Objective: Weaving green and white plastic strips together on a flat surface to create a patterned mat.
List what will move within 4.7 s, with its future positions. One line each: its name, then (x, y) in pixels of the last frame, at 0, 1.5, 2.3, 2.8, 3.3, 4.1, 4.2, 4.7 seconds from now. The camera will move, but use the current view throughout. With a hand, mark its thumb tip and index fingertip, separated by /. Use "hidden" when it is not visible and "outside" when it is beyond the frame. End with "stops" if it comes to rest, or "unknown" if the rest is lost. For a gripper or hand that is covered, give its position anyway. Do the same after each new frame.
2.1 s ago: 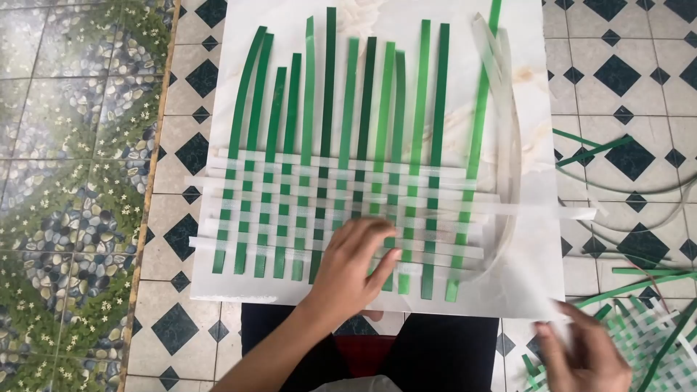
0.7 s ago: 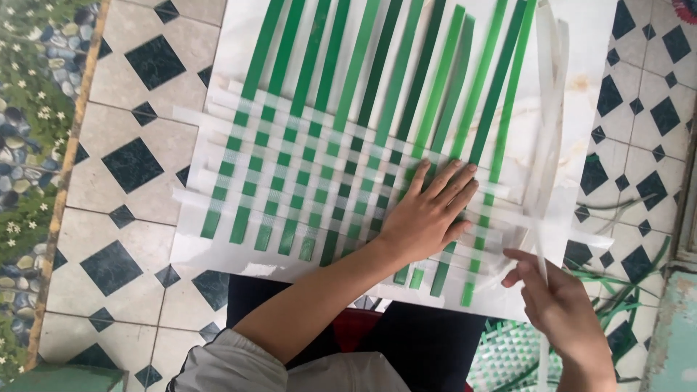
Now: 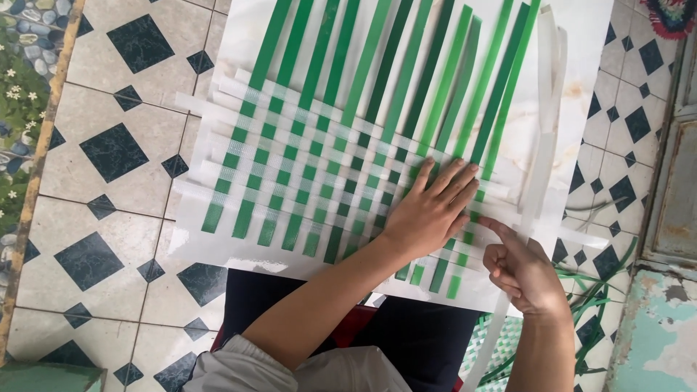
translucent white plastic strip: (516, 267) (589, 246) (563, 196) (562, 189) (561, 192) (568, 193) (566, 193) (559, 204)
left hand: (467, 217)/(478, 180) (467, 242)/(478, 184) (480, 243)/(483, 186) (466, 187)/(479, 132) (451, 185)/(479, 135) (451, 184)/(474, 143) stops
right hand: (503, 225)/(477, 218) (595, 260)/(595, 253) (546, 185)/(560, 203) (536, 175)/(542, 188) (523, 174)/(533, 183) (521, 170)/(528, 180) (523, 170)/(532, 180) (515, 178)/(531, 199)

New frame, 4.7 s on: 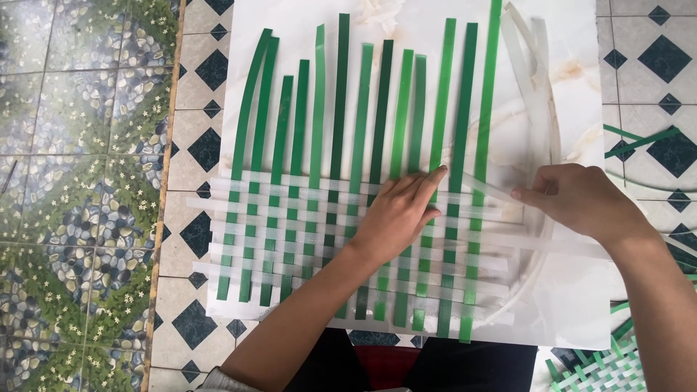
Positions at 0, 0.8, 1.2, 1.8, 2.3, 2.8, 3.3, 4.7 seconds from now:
translucent white plastic strip: (577, 210) (572, 187) (568, 184) (548, 196) (537, 207) (532, 201) (546, 194) (548, 197)
left hand: (435, 214)/(443, 170) (440, 213)/(434, 163) (431, 214)/(427, 156) (431, 212)/(403, 144) (431, 212)/(403, 145) (429, 212)/(401, 142) (428, 210)/(398, 133) (417, 206)/(413, 157)
right hand: (513, 192)/(542, 210) (497, 185)/(520, 172) (440, 208)/(440, 177) (428, 207)/(430, 174) (427, 206)/(434, 173) (425, 207)/(431, 175) (426, 207)/(441, 176) (424, 204)/(439, 171)

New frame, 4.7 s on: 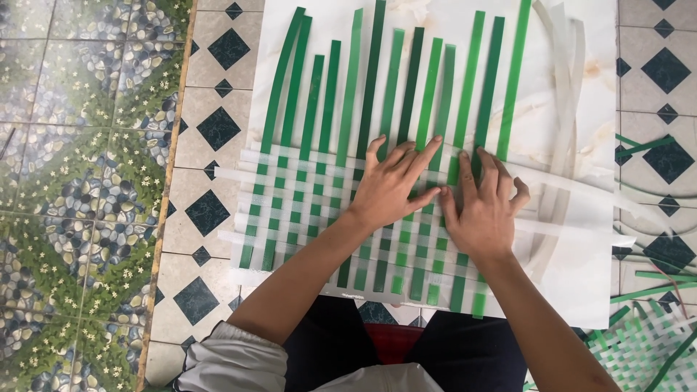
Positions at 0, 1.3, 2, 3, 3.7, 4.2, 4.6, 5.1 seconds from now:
left hand: (438, 187)/(441, 139) (438, 183)/(449, 143) (437, 183)/(438, 134) (424, 158)/(436, 94) (426, 161)/(461, 93) (418, 159)/(474, 94) (423, 163)/(472, 88) (427, 162)/(469, 91)
right hand: (445, 186)/(462, 155) (445, 186)/(463, 159) (444, 187)/(456, 160) (445, 188)/(470, 156) (446, 190)/(472, 155) (446, 189)/(473, 155) stops

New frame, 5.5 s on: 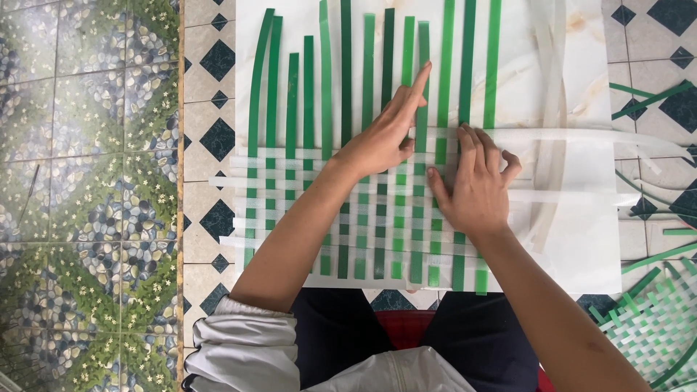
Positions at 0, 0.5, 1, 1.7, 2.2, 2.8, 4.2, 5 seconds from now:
translucent white plastic strip: (544, 134) (548, 128) (546, 127) (544, 123) (535, 134) (526, 151) (514, 141) (512, 138)
left hand: (411, 148)/(431, 69) (411, 149)/(431, 69) (401, 157)/(441, 82) (408, 150)/(413, 125) (413, 150)/(405, 138) (410, 146)/(404, 138) (411, 148)/(388, 100) (407, 148)/(364, 90)
right hand: (432, 168)/(461, 131) (432, 168)/(465, 129) (431, 168)/(466, 127) (432, 168)/(463, 127) (434, 166)/(451, 134) (430, 168)/(451, 133) (429, 169)/(443, 133) (428, 170)/(441, 138)

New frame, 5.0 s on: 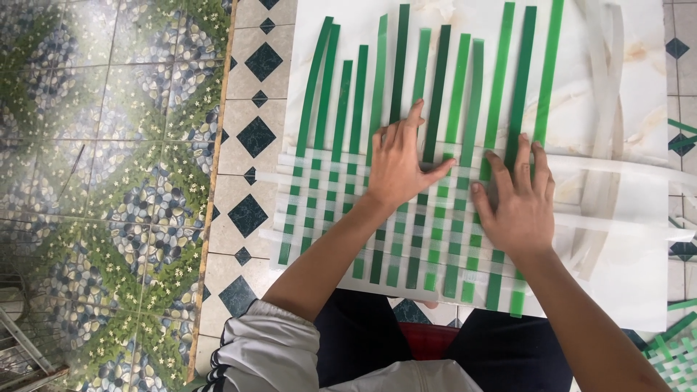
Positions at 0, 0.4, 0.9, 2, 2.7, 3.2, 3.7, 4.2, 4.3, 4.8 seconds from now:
translucent white plastic strip: (566, 161) (572, 164) (558, 167) (538, 163) (541, 164) (537, 167) (546, 168) (553, 162) stops
left hand: (454, 161)/(419, 101) (440, 175)/(421, 109) (416, 164)/(419, 117) (416, 160)/(424, 129) (417, 160)/(423, 127) (415, 161)/(422, 127) (416, 161)/(423, 130) (418, 161)/(427, 116) (416, 159)/(431, 105) (417, 147)/(433, 96)

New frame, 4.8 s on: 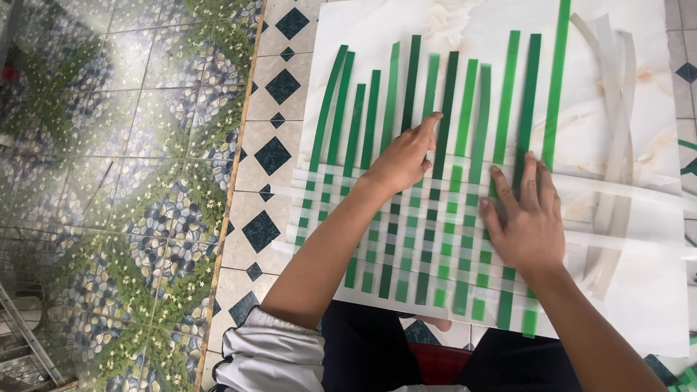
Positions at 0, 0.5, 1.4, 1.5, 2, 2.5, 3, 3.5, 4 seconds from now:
translucent white plastic strip: (564, 181) (565, 181) (564, 182) (565, 182) (565, 183) (566, 183) (566, 185) (562, 183) (550, 178)
left hand: (426, 165)/(442, 116) (427, 163)/(457, 104) (425, 165)/(468, 100) (426, 165)/(468, 101) (424, 169)/(470, 100) (425, 172)/(471, 105) (423, 173)/(462, 110) (425, 193)/(429, 137) (431, 220)/(416, 180)

